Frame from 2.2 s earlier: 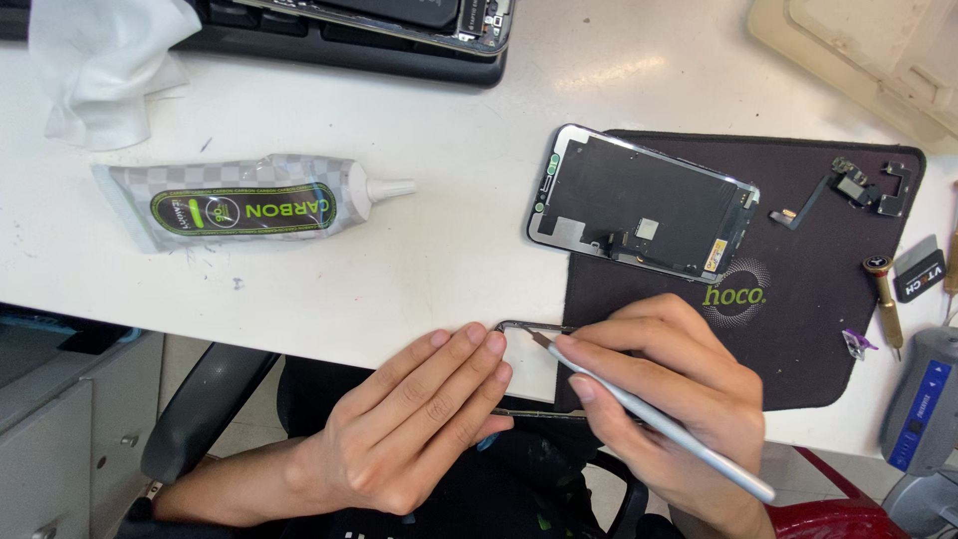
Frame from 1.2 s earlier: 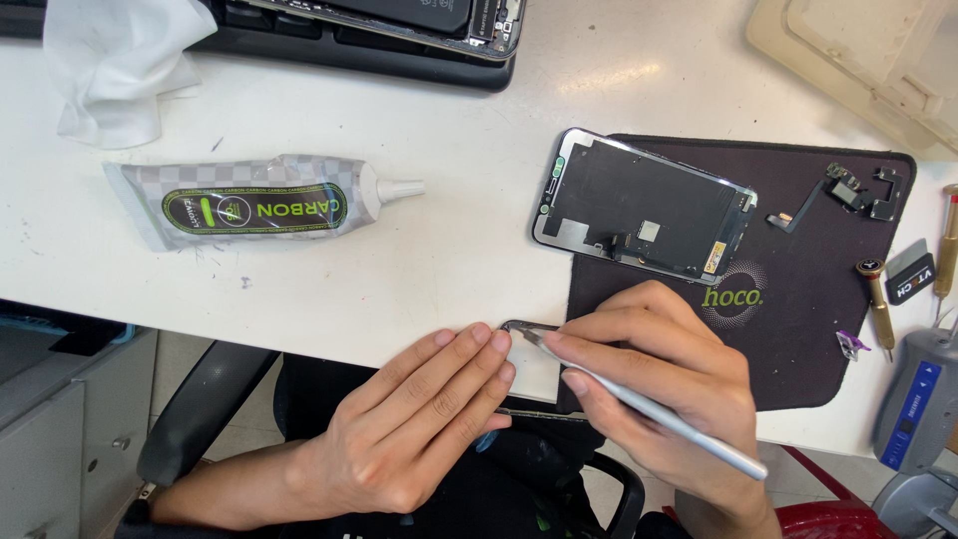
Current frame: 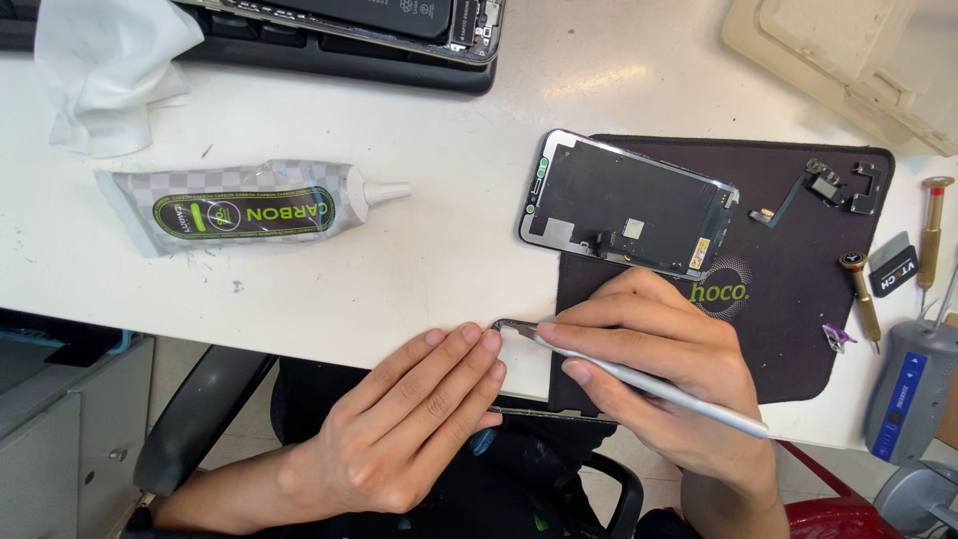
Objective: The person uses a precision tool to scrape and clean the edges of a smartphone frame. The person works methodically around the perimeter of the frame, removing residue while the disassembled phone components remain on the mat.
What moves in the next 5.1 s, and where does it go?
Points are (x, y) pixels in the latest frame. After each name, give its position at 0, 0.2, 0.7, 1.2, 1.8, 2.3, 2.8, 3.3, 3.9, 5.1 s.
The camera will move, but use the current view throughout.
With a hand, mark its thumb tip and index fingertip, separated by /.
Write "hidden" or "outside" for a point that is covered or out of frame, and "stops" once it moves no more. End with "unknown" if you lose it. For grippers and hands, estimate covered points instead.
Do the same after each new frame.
silver craft knife: (641, 380) (653, 390) (725, 411) (680, 443) (679, 445) (682, 441) (682, 443) (662, 446) (695, 444) (716, 434)
thin phone screen bezel frame: (569, 374) (575, 373) (622, 429) (553, 389) (573, 394) (580, 392) stops
left hand: (497, 413)/(499, 367) (495, 404)/(503, 367) (547, 381)/(569, 354) (510, 361)/(572, 305) (582, 428)/(594, 333) (580, 403)/(602, 332) (584, 404)/(606, 332) (586, 405)/(607, 331) (571, 388)/(604, 328) (574, 386)/(608, 330)
right hand: (565, 365)/(552, 329) (582, 359)/(576, 324) (686, 378)/(680, 346) (628, 391)/(644, 363) (641, 398)/(655, 381) (646, 393)/(662, 376) (644, 394)/(662, 378) (630, 390)/(652, 374) (646, 387)/(662, 368) (657, 373)/(667, 351)

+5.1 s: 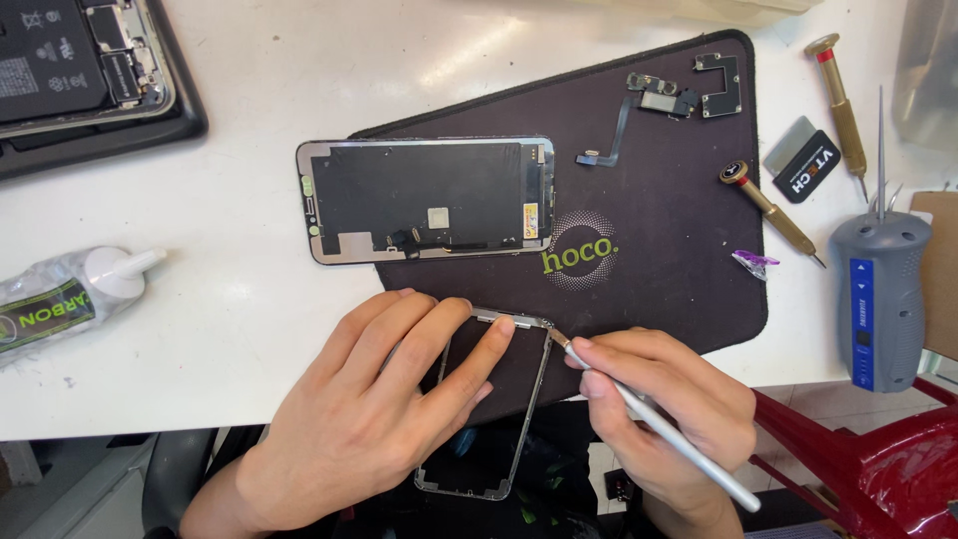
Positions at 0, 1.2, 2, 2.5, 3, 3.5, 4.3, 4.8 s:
right hand: (582, 358)/(584, 332) (585, 372)/(595, 349) stops

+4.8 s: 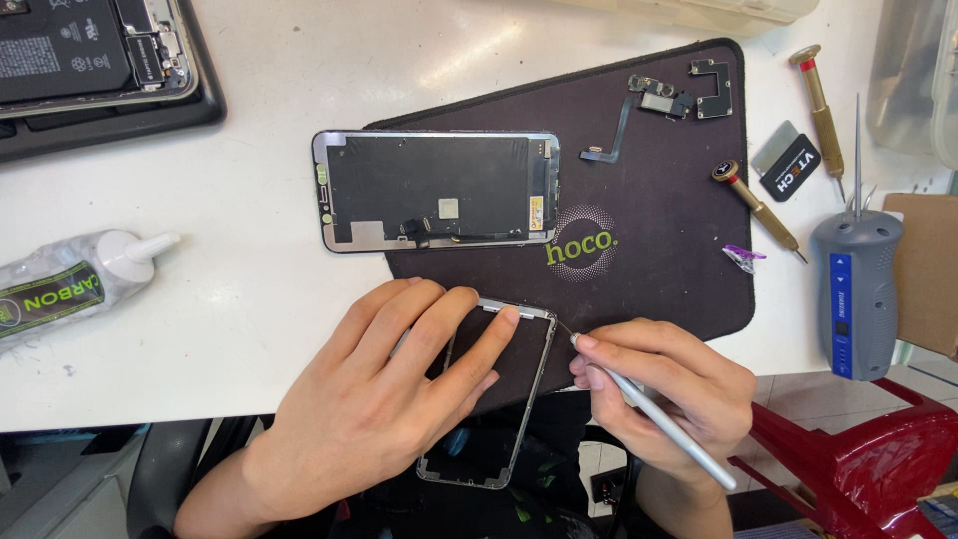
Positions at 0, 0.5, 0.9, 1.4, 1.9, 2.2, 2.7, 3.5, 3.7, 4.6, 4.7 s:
silver craft knife: (645, 404) (644, 401) (638, 402) (650, 405) (646, 401) (648, 400) (642, 398) (602, 392) (596, 391) (588, 386) (594, 392)
right hand: (587, 361)/(590, 340) (585, 359)/(589, 338) (576, 360)/(583, 337) (588, 353)/(592, 338) (582, 353)/(587, 337) (584, 348)/(588, 330) (577, 347)/(580, 322) (539, 349)/(541, 323) (533, 350)/(537, 318) stops

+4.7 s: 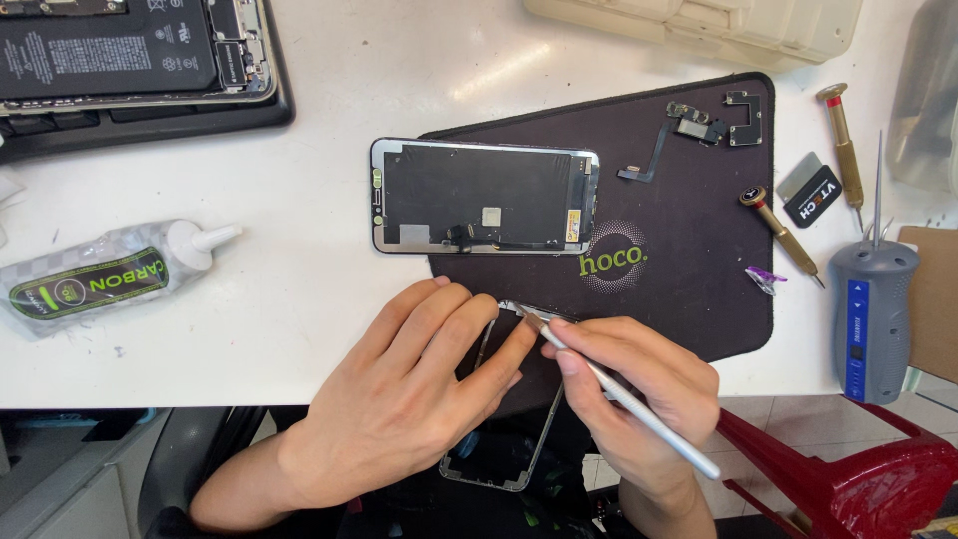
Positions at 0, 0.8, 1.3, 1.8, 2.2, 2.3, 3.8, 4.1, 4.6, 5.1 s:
silver craft knife: (615, 389) (607, 383) (598, 398) (597, 396) (599, 394) (597, 394) (613, 382) (614, 381) (615, 371) (631, 367)
thin phone screen bezel frame: (507, 395) (504, 395) (504, 397) (505, 396) (505, 397) (504, 398) (501, 403) (503, 405) (500, 407) (487, 412)
left hand: (500, 380)/(518, 323) (497, 377)/(511, 322) (499, 382)/(513, 324) (500, 375)/(511, 325) (499, 380)/(512, 326) (498, 377)/(510, 327) (488, 371)/(489, 327) (489, 370)/(490, 326) (486, 370)/(490, 332) (488, 377)/(491, 336)
right hand: (557, 343)/(557, 315) (542, 348)/(541, 315) (545, 357)/(552, 335) (540, 356)/(544, 334) (545, 354)/(546, 331) (540, 352)/(541, 329) (553, 349)/(552, 315) (554, 346)/(549, 315) (548, 341)/(541, 307) (562, 334)/(554, 306)

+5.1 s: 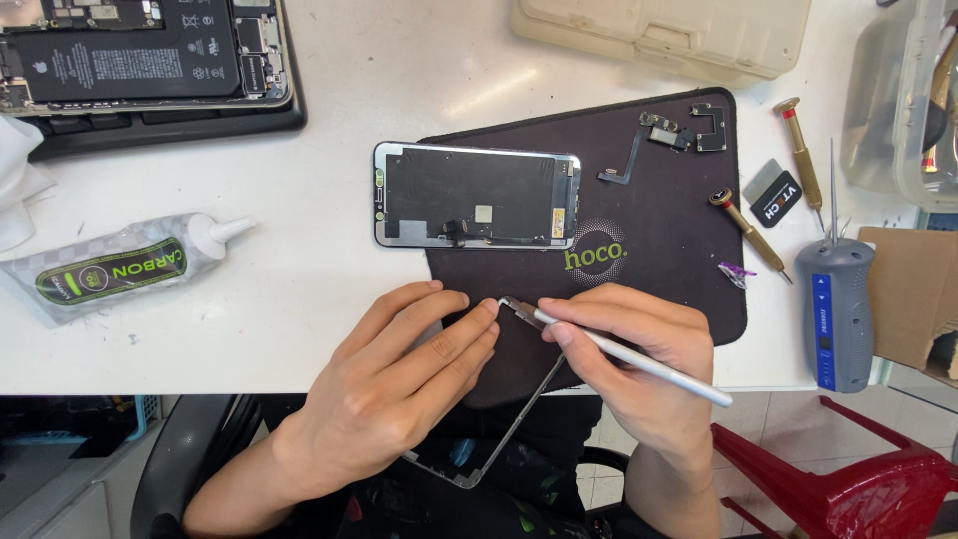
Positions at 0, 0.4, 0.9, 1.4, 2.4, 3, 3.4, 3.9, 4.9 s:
silver craft knife: (620, 352) (613, 360) (617, 357) (624, 351) (609, 380) (686, 399) (671, 411) (673, 399) (687, 391)
thin phone screen bezel frame: (488, 392) (484, 398) (456, 404) (452, 406) (453, 399) (497, 367) (485, 381) (487, 374) (496, 366)
left hand: (488, 362)/(491, 322) (473, 374)/(492, 330) (460, 373)/(465, 333) (443, 378)/(470, 330) (417, 381)/(410, 360) (468, 354)/(477, 310) (511, 418)/(505, 350) (518, 426)/(510, 349) (514, 413)/(514, 343)
right hand: (557, 324)/(549, 297) (544, 337)/(539, 304) (548, 339)/(537, 313) (552, 332)/(539, 311) (545, 353)/(541, 322) (621, 366)/(630, 346) (605, 376)/(613, 354) (606, 365)/(614, 341) (604, 351)/(604, 334)

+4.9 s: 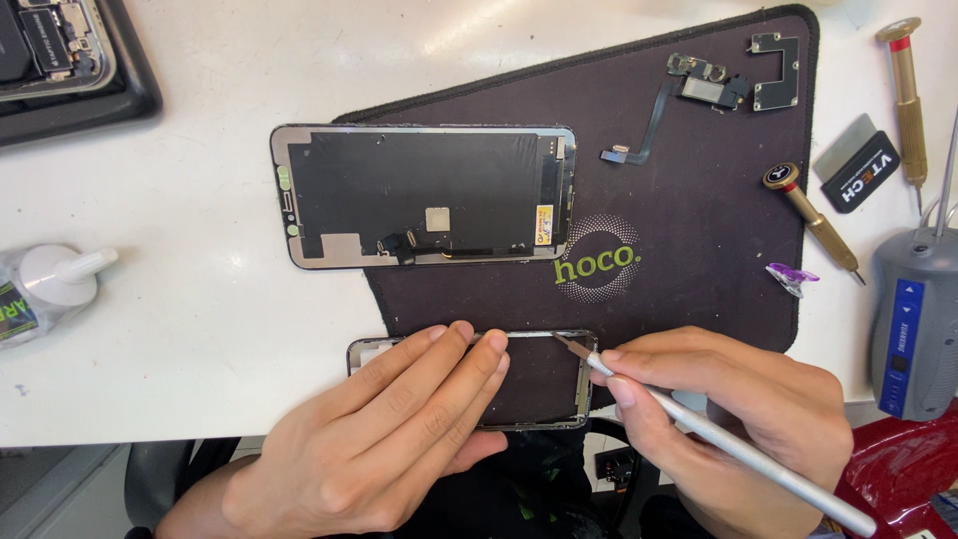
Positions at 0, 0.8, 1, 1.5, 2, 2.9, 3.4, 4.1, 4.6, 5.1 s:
silver craft knife: (713, 434) (717, 430) (710, 430) (711, 427) (704, 433) (700, 416) (685, 420) (673, 420) (683, 424) (680, 427)
right hand: (609, 367)/(611, 346) (610, 375)/(605, 352) (600, 372)/(604, 348) (612, 370)/(614, 342) (598, 375)/(609, 352) (603, 371)/(602, 349) (588, 369)/(590, 347) (580, 368)/(580, 348) (590, 370)/(600, 351) (585, 364)/(595, 350)

